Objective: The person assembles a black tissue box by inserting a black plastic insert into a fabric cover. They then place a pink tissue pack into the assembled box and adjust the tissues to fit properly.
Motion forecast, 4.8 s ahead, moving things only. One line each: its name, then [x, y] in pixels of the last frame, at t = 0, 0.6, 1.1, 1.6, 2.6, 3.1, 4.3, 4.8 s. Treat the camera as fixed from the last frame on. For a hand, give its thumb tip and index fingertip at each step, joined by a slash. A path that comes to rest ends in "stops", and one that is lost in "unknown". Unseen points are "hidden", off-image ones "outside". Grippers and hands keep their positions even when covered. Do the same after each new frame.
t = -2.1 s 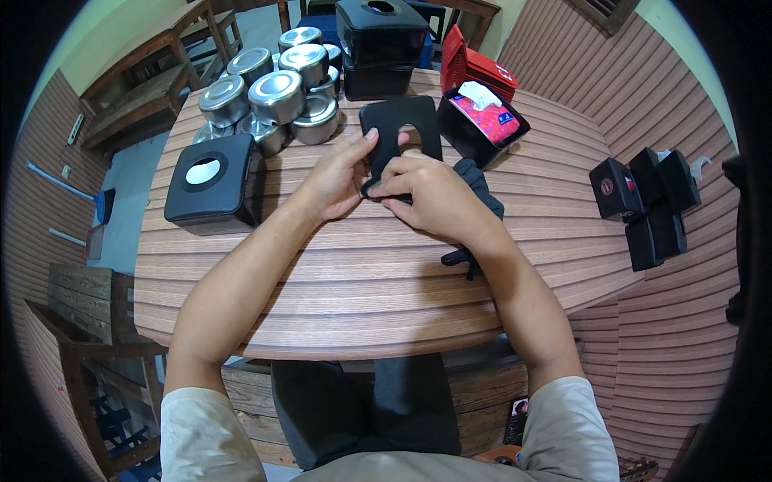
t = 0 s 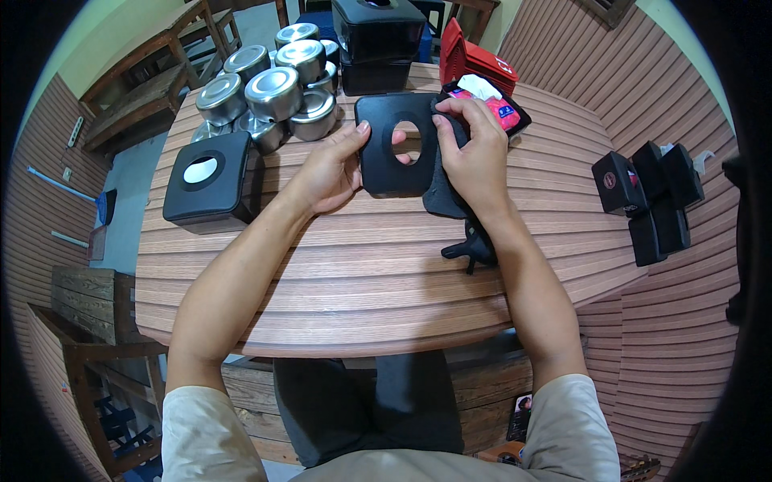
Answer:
black tissue box lid: [402, 143] [373, 114] [383, 136] [401, 136] [387, 124] [387, 124] [401, 130] [400, 106]
dark grey cloth: [449, 193] [456, 208] [461, 199] stops
pink tissue pack: [492, 106] [492, 106] [476, 102] [483, 103] [483, 71] [322, 156] [273, 191] [273, 191]
left hand: [363, 117]/[391, 120] [332, 105]/[360, 100] [347, 117]/[364, 118] [373, 134]/[378, 157] [404, 177]/[390, 185] [432, 232]/[420, 227] [390, 174]/[378, 178] [392, 179]/[384, 176]
right hand: [440, 118]/[443, 107] [421, 158]/[422, 151] [481, 104]/[484, 105] [481, 125]/[500, 119] [525, 90]/[525, 92] [380, 152]/[379, 146] [417, 170]/[410, 130] [405, 164]/[405, 114]

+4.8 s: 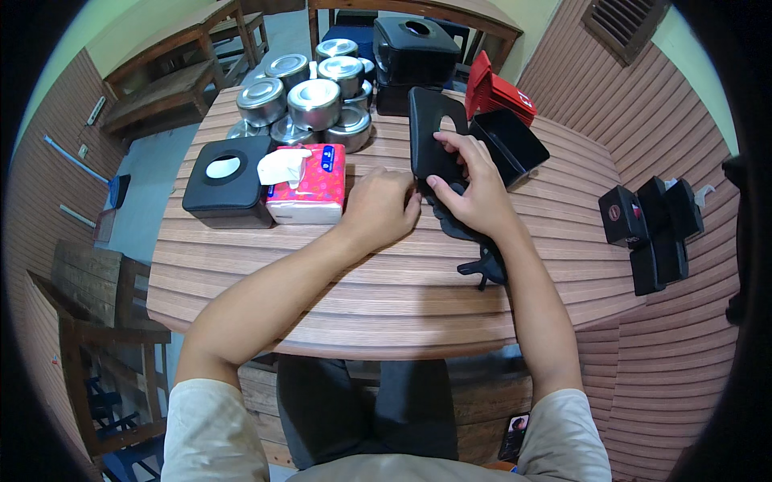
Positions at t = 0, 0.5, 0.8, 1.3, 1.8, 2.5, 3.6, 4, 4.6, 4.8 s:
black tissue box lid: [438, 133] [391, 155] [322, 158] [276, 272] [294, 268] [247, 262] [251, 284] stops
dark grey cloth: [464, 229] [464, 229] [464, 229] [464, 229] [464, 229] [464, 229] [464, 229] [478, 230] [522, 231] [516, 191]
open black tissue box base: [509, 147] [509, 147] [509, 147] [509, 147] [509, 147] [509, 147] [509, 147] [509, 147] [500, 146] [479, 129]
left hand: [417, 197]/[408, 194] [417, 213]/[424, 190] [376, 288]/[379, 271] [268, 292]/[268, 279] [268, 254]/[261, 239] [218, 252]/[215, 239] [424, 206]/[428, 194] [485, 167]/[493, 136] [505, 197]/[476, 164] [494, 175]/[459, 159]
right hand: [431, 184]/[436, 139] [397, 201]/[401, 145] [351, 211]/[338, 154] [317, 321]/[291, 289] [332, 286]/[328, 254] [318, 312]/[308, 285] [428, 258]/[433, 224] [469, 226]/[480, 216] [566, 205]/[539, 196] [547, 156]/[533, 150]

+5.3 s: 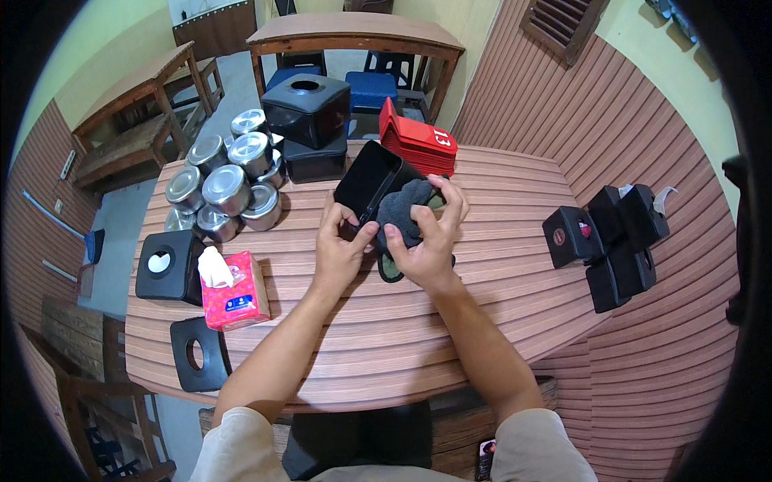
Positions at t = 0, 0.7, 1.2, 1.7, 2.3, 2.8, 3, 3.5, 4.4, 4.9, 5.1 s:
dark grey cloth: [404, 217] [406, 221] [397, 217] [390, 208] [397, 213] [408, 214] [397, 217] [414, 221] [386, 230] [415, 225] [425, 226]
open black tissue box base: [376, 187] [370, 190] [355, 185] [366, 188] [376, 217] [378, 225] [373, 225] [385, 237] [376, 245] [383, 238] [386, 233]
left hand: [376, 223]/[351, 228] [381, 221]/[359, 232] [374, 218]/[361, 234] [351, 204]/[364, 233] [342, 206]/[360, 240] [341, 200]/[357, 237] [337, 197]/[356, 232] [344, 209]/[367, 248] [336, 216]/[379, 230] [330, 205]/[369, 245] [336, 204]/[365, 246]
right hand: [387, 226]/[407, 215] [409, 207]/[423, 199] [381, 222]/[412, 189] [372, 233]/[384, 202] [385, 227]/[400, 191] [401, 212]/[411, 187] [388, 228]/[398, 200] [404, 217]/[417, 190] [381, 248]/[377, 220] [403, 217]/[407, 193] [419, 198]/[423, 182]

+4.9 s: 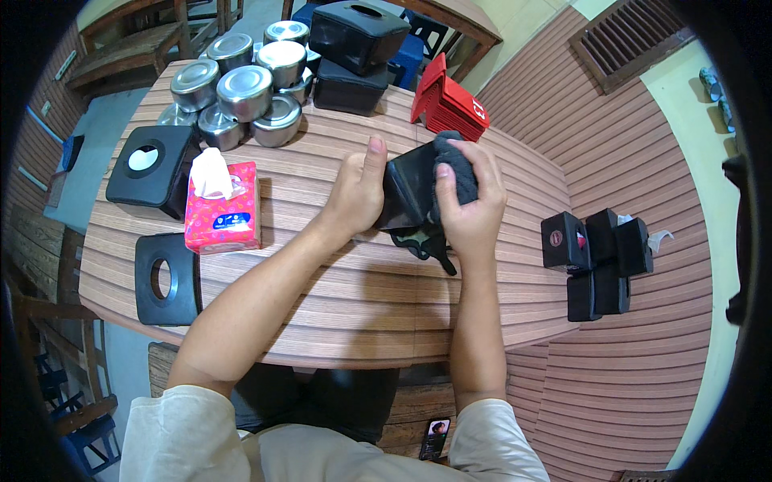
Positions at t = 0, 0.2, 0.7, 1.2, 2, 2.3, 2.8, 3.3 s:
dark grey cloth: [451, 181] [454, 186] [429, 224] [432, 218] [439, 205] [440, 205] [441, 205] [439, 189]
open black tissue box base: [413, 186] [418, 180] [412, 175] [419, 178] [409, 179] [410, 176] [404, 160] [407, 179]
left hand: [371, 133]/[390, 189] [378, 134]/[387, 190] [375, 129]/[387, 174] [386, 135]/[388, 178] [390, 134]/[394, 174] [375, 130]/[388, 168] [359, 133]/[377, 132] [385, 143]/[400, 158]
right hand: [439, 169]/[450, 147] [456, 156]/[462, 142] [462, 152]/[432, 153] [458, 160]/[454, 143] [458, 147]/[450, 132] [476, 150]/[443, 143] [466, 148]/[458, 137] [434, 162]/[446, 137]

